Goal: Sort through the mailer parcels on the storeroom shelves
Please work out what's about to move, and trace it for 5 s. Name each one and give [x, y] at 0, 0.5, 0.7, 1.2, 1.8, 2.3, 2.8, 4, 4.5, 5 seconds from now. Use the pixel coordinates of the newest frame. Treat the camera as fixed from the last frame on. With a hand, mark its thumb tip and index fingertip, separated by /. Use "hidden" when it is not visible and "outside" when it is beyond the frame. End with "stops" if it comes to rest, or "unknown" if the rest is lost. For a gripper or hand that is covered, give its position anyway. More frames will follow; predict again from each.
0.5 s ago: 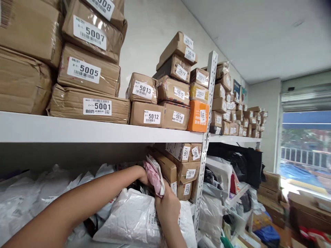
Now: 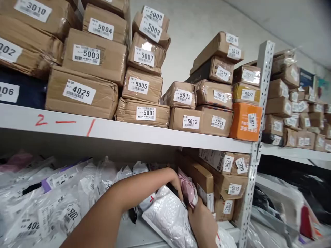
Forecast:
white bubble mailer: [171, 220] [174, 236] [172, 229] [174, 228] [177, 234] [175, 236] [168, 246] [172, 247] [159, 240] [157, 246]
small pink mailer: [188, 188] [189, 192] [185, 191] [186, 198] [187, 201] [187, 189] [188, 194] [195, 205] [186, 198] [184, 199]
black mailer labelled 5029: [177, 197] [177, 197] [177, 197] [177, 197] [177, 197] [179, 194] [175, 196] [180, 205] [176, 202] [174, 202]
right hand: [196, 205]/[195, 202] [193, 208]/[196, 199] [196, 211]/[193, 198] [193, 214]/[191, 205] [196, 212]/[193, 210] [192, 206]/[193, 194] [177, 213]/[180, 203] [190, 215]/[202, 208] [180, 208]/[190, 199] [178, 211]/[188, 198]

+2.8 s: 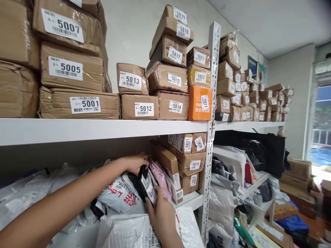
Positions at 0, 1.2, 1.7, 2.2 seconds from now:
white bubble mailer: [141, 233] [144, 231] [134, 230] [130, 237]
small pink mailer: [160, 179] [165, 188] [160, 183] [158, 185]
black mailer labelled 5029: [147, 185] [151, 192] [149, 190] [147, 191]
right hand: [149, 200]/[153, 189] [160, 198]/[172, 188] [153, 194]/[164, 183] [149, 198]/[160, 183]

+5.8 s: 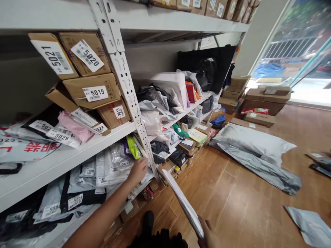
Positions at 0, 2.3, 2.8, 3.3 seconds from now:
white bubble mailer: [183, 202] [142, 177] [145, 175] [146, 173]
left hand: [147, 164]/[149, 159] [144, 170]/[144, 169] unknown
right hand: [203, 241]/[194, 215] [150, 170]/[148, 166] [139, 188]/[141, 178] [144, 180]/[145, 176]

